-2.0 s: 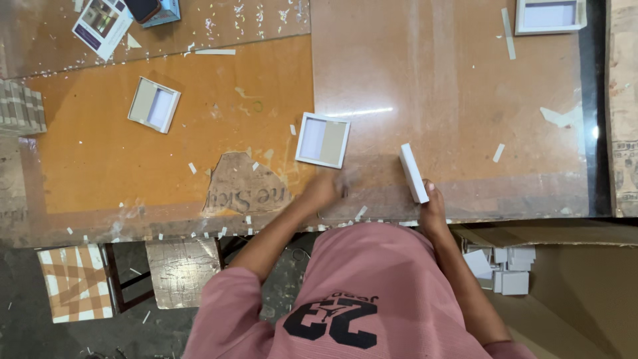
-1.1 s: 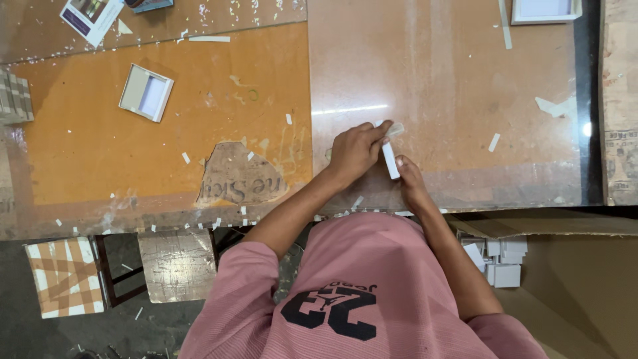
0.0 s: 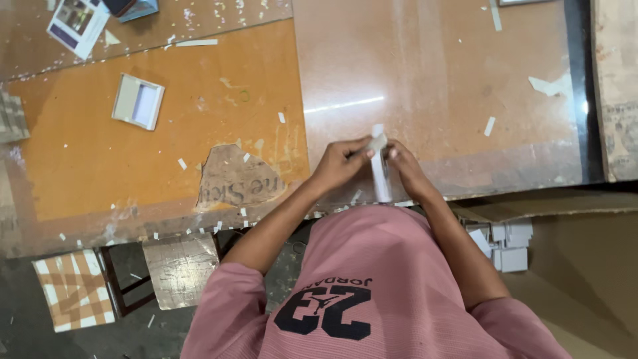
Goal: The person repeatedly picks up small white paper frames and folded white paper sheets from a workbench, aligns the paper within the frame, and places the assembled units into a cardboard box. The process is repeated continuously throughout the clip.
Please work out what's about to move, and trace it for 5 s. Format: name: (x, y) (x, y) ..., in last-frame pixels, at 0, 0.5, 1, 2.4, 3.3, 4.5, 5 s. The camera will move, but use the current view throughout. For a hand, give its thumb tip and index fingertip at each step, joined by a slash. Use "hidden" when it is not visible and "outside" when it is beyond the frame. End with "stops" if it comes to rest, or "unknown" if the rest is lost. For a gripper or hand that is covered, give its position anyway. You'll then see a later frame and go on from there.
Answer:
white square paper tray: (381, 166) (379, 159) (384, 151) (391, 154) (391, 156) (390, 151) (409, 140)
flat pale creasing stick: (375, 146) (370, 123) (357, 133) (343, 142) (343, 142) (343, 129) (347, 128)
left hand: (371, 153)/(374, 140) (357, 137)/(367, 120) (351, 135)/(350, 125) (390, 128)/(392, 121) (393, 131)/(395, 126) (351, 140)/(342, 124) (345, 137)/(348, 132)
right hand: (388, 154)/(378, 148) (382, 150)/(370, 144) (383, 137)/(374, 130) (403, 134)/(407, 136) (412, 142)/(416, 140) (389, 166)/(395, 162) (415, 166)/(447, 129)

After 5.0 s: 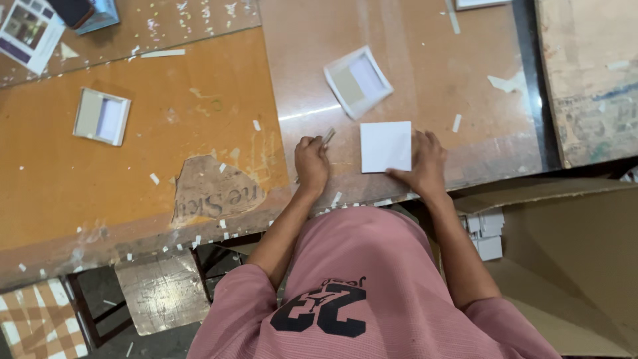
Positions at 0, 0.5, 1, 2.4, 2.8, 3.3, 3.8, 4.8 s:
white square paper tray: (386, 147) (383, 166) (387, 167) (536, 248) hidden hidden hidden hidden
white square paper tray: (358, 82) (358, 82) (358, 82) (358, 82) (379, 110) (357, 132) (359, 135) (362, 150)
flat pale creasing stick: (326, 139) (379, 140) (373, 198) (341, 189) (336, 176) (347, 180) (357, 184) (320, 100)
left hand: (324, 147)/(328, 142) (369, 148)/(376, 140) (362, 196)/(368, 190) (339, 195)/(347, 186) (339, 184)/(343, 171) (327, 142)/(329, 132) (350, 191)/(356, 182) (316, 110)/(319, 99)
right hand: (393, 172)/(420, 134) (391, 205)/(395, 143) (388, 199)/(409, 141) (506, 241)/(565, 254) (361, 137)/(370, 111) (359, 151)/(353, 134) (349, 149)/(348, 140) (363, 175)/(363, 169)

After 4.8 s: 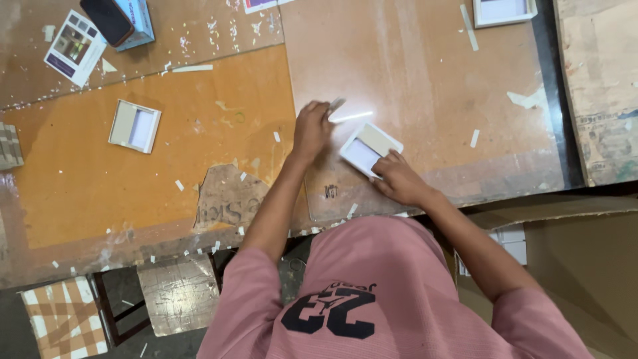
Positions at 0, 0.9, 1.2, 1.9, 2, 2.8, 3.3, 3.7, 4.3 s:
white square paper tray: (371, 151) (363, 152) (380, 154) (345, 157) (345, 162) (346, 154) (356, 162) (359, 151) (368, 162)
flat pale creasing stick: (333, 107) (336, 107) (361, 168) (363, 165) (325, 142) (370, 164) (329, 139) (383, 168) (338, 141)
left hand: (329, 117)/(332, 107) (336, 125)/(338, 109) (364, 171)/(364, 161) (351, 173)/(355, 158) (322, 152)/(323, 133) (369, 172)/(364, 149) (332, 145)/(330, 131) (376, 175)/(378, 157) (340, 144)/(340, 129)
right hand: (375, 180)/(376, 175) (376, 169)/(373, 171) (369, 189)/(368, 167) (358, 185)/(355, 178) (357, 185)/(352, 174) (359, 176)/(352, 157) (358, 174)/(354, 166) (374, 178)/(366, 154) (365, 175)/(364, 155)

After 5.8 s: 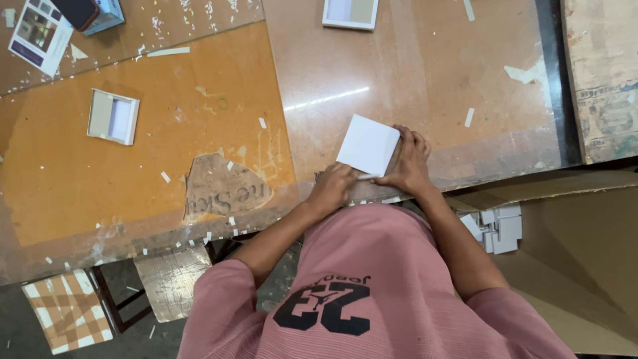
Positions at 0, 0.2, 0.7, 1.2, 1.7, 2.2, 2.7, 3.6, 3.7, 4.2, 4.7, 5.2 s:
white square paper tray: (368, 146) (378, 151) (369, 146) (383, 152) (386, 148) (383, 154) (391, 150) (496, 244) hidden hidden hidden hidden
white square paper tray: (350, 11) (350, 11) (350, 11) (350, 11) (350, 11) (350, 11) (350, 11) (350, 11) (350, 11) outside (340, 117) (346, 136)
flat pale creasing stick: (361, 177) (378, 129) (339, 173) (307, 155) (307, 155) (307, 155) (307, 155) (312, 156) (316, 161) (308, 164) (322, 135) (362, 150)
left hand: (351, 179)/(359, 171) (366, 139)/(371, 133) (335, 176)/(341, 170) (356, 127)/(358, 123) (365, 131)/(361, 137) (364, 133)/(361, 137) (378, 177)/(366, 139) (329, 166)/(325, 151) (329, 166)/(324, 153) (320, 165)/(317, 155) (315, 153)/(316, 132) (337, 158)/(355, 137)
right hand: (375, 180)/(401, 126) (374, 183)/(405, 124) (378, 178)/(400, 133) (426, 136)/(404, 168) (407, 129)/(413, 134) (398, 190)/(412, 166) (391, 183)/(410, 120) (505, 231)/(505, 244) (511, 224)/(519, 236) (363, 49)/(367, 15) (348, 99)/(347, 103) (362, 119)/(345, 115)

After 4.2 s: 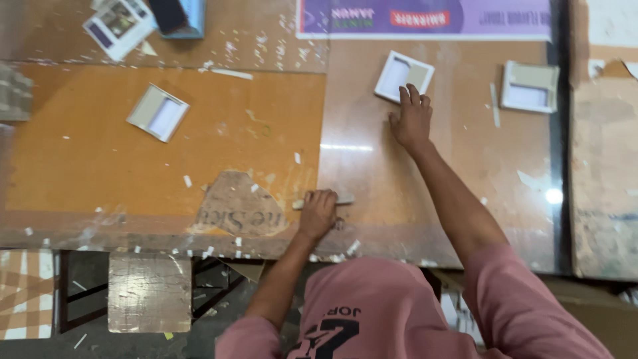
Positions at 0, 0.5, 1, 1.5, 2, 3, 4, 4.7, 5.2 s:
white square paper tray: (404, 79) (378, 169) (376, 187) (366, 171) (365, 177) (365, 175) (370, 183) (372, 181) (397, 187)
flat pale creasing stick: (324, 202) (352, 180) (386, 202) (361, 178) (347, 143) (368, 197) (372, 181) (385, 198) (351, 142)
left hand: (334, 207)/(334, 197) (339, 195)/(347, 176) (360, 204)/(382, 189) (346, 187)/(356, 169) (338, 161)/(344, 142) (349, 203)/(368, 187) (362, 192)/(368, 176) (359, 201)/(380, 186) (338, 151)/(343, 145)
right hand: (395, 118)/(405, 94) (375, 155)/(371, 158) (383, 175)/(366, 168) (366, 198)/(358, 189) (366, 202)/(356, 189) (361, 212)/(358, 182) (366, 195)/(361, 181) (373, 182)/(362, 176) (415, 186)/(407, 184)

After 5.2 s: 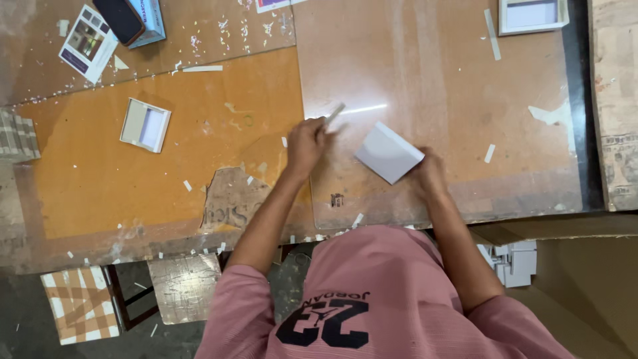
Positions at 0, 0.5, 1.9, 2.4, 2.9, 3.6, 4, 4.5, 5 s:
white square paper tray: (390, 153) (390, 157) (487, 193) (399, 176) (369, 180) (365, 177) (477, 203) hidden hidden
white square paper tray: hidden hidden hidden (388, 132) (388, 132) (388, 132) (388, 132) (388, 132) (366, 146)
flat pale creasing stick: (333, 116) (372, 134) (329, 181) (332, 170) (335, 171) (352, 158) (353, 209) (355, 188) (331, 178)
left hand: (322, 129)/(326, 121) (373, 137)/(382, 130) (331, 188)/(337, 180) (331, 174)/(338, 164) (335, 170)/(337, 166) (338, 173)/(347, 156) (335, 216)/(351, 203) (341, 199)/(351, 183) (326, 192)/(327, 176)
right hand: (418, 146)/(410, 145) (388, 189)/(416, 137) (463, 228)/(521, 204) (405, 213)/(419, 176) (389, 194)/(381, 176) (368, 175)/(363, 167) (477, 203)/(479, 194) (476, 203)/(493, 191) (370, 166)/(375, 160)

